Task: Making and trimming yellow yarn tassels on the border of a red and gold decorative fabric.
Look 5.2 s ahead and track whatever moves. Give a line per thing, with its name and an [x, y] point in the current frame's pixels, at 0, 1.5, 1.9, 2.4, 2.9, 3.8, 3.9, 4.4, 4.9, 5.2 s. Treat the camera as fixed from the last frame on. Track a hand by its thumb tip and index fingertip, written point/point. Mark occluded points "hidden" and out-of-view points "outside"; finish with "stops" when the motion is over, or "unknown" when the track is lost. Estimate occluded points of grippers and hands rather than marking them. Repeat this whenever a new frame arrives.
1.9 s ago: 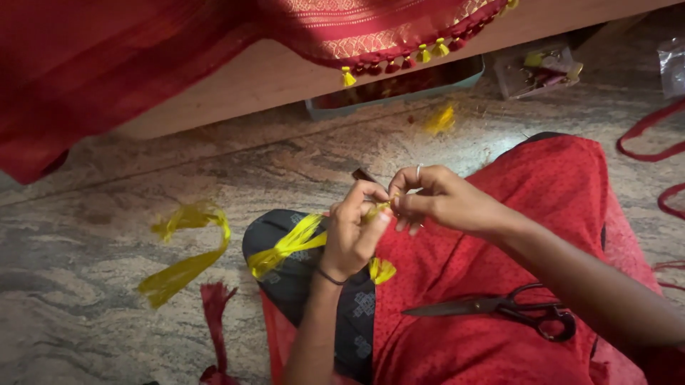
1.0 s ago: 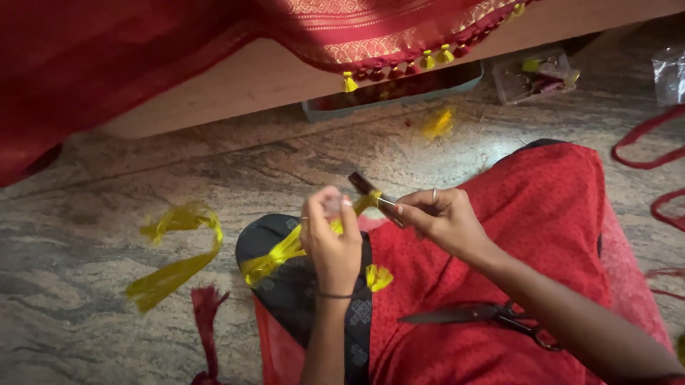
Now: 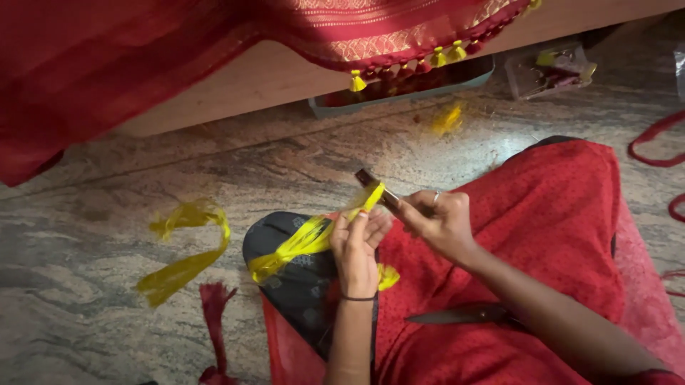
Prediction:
yellow thread bundle: [317, 233] [404, 128] [395, 142] [358, 190] [356, 202] [588, 184] [563, 202] [536, 193] [528, 192] [523, 194]
dark brown comb: [379, 191] [379, 191] [379, 191] [379, 191] [426, 145] [615, 168] [619, 156] hidden hidden hidden
sewing needle: [392, 195] [417, 35] hidden hidden hidden hidden hidden hidden hidden hidden
left hand: [363, 211]/[367, 206] [405, 184]/[420, 184] [373, 171]/[364, 135] [337, 175]/[342, 165] [330, 180]/[339, 172] [508, 230]/[517, 231] [482, 229]/[489, 231] [449, 226]/[456, 225] [443, 228]/[450, 228] [446, 231]/[452, 231]
right hand: [400, 206]/[403, 208] [441, 37]/[437, 35] [409, 107]/[411, 103] [391, 177]/[394, 173] [421, 177]/[417, 169] [580, 204]/[562, 173] [588, 195]/[572, 179] [634, 172]/[632, 150] [595, 163]/[584, 147] [587, 182]/[576, 167]

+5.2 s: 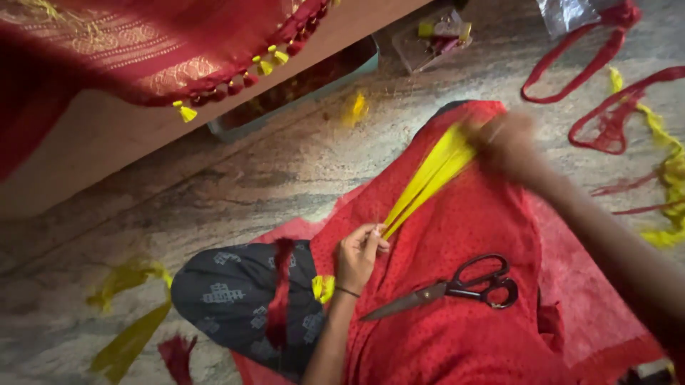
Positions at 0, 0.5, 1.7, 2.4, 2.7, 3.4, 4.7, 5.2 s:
yellow thread bundle: [433, 173] [430, 170] [425, 177] [458, 153] [581, 48] [470, 156] [452, 165] [431, 172]
dark brown comb: hidden [486, 83] [443, 204] [556, 113] [668, 53] [437, 169] hidden hidden
left hand: [375, 230]/[382, 227] [368, 228]/[376, 227] [370, 222]/[370, 218] [458, 115]/[462, 110] [565, 45]/[583, 26] [399, 210]/[408, 210] [394, 212]/[403, 214] [374, 217]/[377, 201]
right hand: [480, 150]/[467, 139] [483, 143]/[470, 126] [479, 209]/[455, 189] [555, 134]/[547, 124] [652, 103]/[645, 106] [495, 163]/[487, 151] [495, 120]/[498, 111] [489, 135]/[479, 130]

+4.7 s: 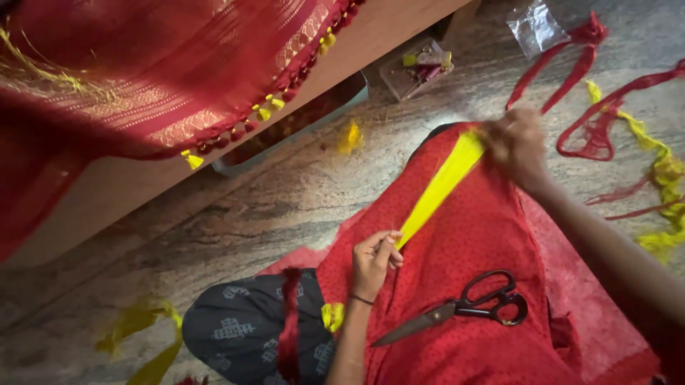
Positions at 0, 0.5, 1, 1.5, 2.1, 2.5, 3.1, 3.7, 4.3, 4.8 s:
yellow thread bundle: [442, 186] [423, 195] [425, 195] [314, 219] [256, 240] [221, 236] [234, 229] [238, 232] [232, 226] [190, 255]
red and gold fabric: [144, 80] [144, 80] [144, 80] [144, 80] [125, 117] [128, 108] [128, 113] [133, 110] stops
sewing needle: hidden [373, 230] [359, 223] [306, 208] [219, 185] [206, 196] [204, 202] [205, 201] [203, 203] [158, 185]
left hand: [391, 236]/[400, 237] [373, 242]/[375, 227] [366, 234]/[365, 224] [325, 246]/[327, 242] [156, 180]/[160, 177] [158, 197]/[144, 183] [158, 202]/[133, 205] [157, 202]/[133, 199] [157, 204]/[137, 205] [154, 201]/[132, 199]
right hand: [476, 143]/[477, 134] [472, 156]/[461, 153] [444, 259]/[438, 243] [334, 107]/[326, 107] [235, 205]/[234, 202] [216, 204]/[216, 200] [214, 203]/[213, 198] [215, 205]/[215, 202] [213, 206]/[213, 204] [170, 198]/[161, 186]

